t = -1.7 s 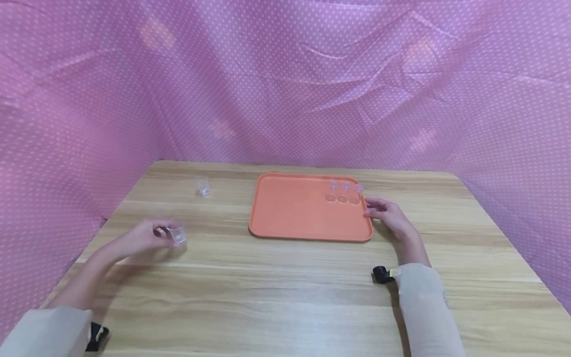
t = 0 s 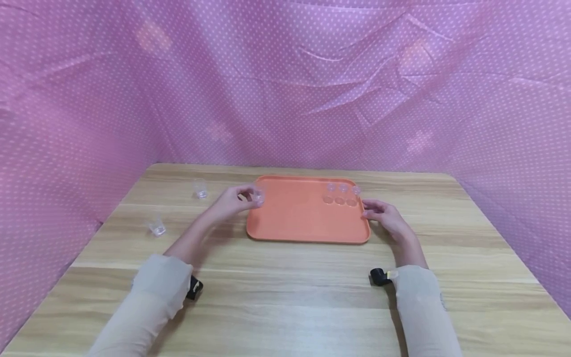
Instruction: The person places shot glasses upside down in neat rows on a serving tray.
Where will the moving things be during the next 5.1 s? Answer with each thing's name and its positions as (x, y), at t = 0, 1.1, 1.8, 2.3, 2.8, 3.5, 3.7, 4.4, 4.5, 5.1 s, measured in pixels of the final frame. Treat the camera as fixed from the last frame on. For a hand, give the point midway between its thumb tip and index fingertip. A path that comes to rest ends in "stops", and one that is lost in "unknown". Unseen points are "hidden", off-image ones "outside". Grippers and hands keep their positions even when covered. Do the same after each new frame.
clear shot glass: (257, 196) (291, 184) (304, 180) (310, 187) (315, 191) stops
left hand: (258, 199) (287, 188) (297, 177) (310, 177) (315, 183) (318, 186) (318, 186) (314, 177) (308, 172) (246, 159)

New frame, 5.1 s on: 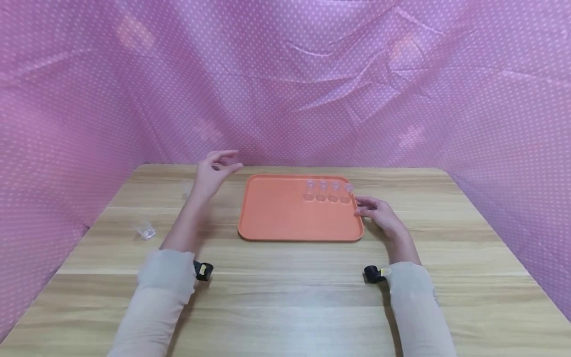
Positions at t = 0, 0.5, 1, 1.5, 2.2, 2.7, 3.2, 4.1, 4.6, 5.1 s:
clear shot glass: (145, 230) (145, 230) (145, 230) (145, 230) (144, 228) (145, 229) (145, 230) (158, 223) (178, 215) (200, 202)
left hand: (236, 158) (175, 175) (152, 186) (134, 210) (146, 230) (145, 232) (145, 232) (160, 227) (178, 222) (200, 206)

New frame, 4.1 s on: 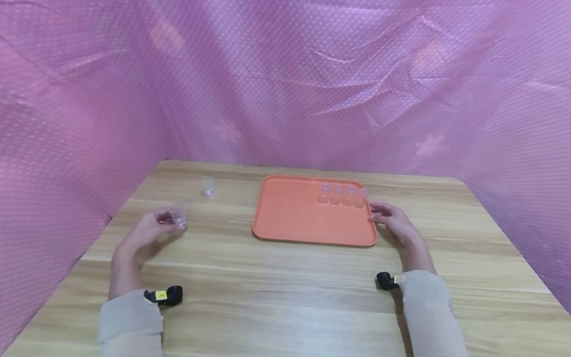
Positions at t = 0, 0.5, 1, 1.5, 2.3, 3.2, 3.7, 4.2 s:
clear shot glass: (178, 217) (198, 210) (219, 199) (241, 190) (278, 184) (297, 181) (298, 183) (305, 190)
left hand: (180, 221) (197, 217) (219, 203) (241, 195) (275, 190) (289, 184) (295, 179) (305, 183)

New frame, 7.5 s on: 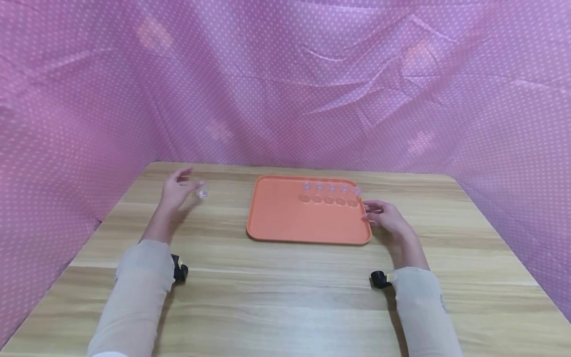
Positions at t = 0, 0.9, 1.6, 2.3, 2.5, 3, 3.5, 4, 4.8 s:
clear shot glass: (201, 189) (201, 188) (202, 189) (209, 182) (215, 179) (231, 175) (250, 174) (266, 174) (281, 176)
left hand: (194, 174) (200, 190) (200, 192) (209, 186) (215, 183) (230, 178) (248, 180) (264, 181) (276, 181)

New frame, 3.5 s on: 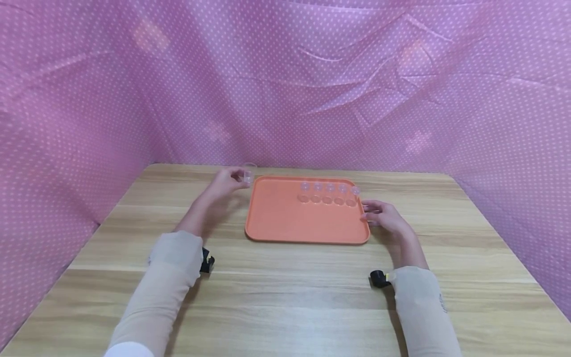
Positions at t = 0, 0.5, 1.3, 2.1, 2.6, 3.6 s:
clear shot glass: (248, 175) (264, 175) (279, 177) (283, 181) (287, 189) (292, 192)
left hand: (246, 181) (262, 182) (274, 181) (279, 179) (285, 181) (291, 185)

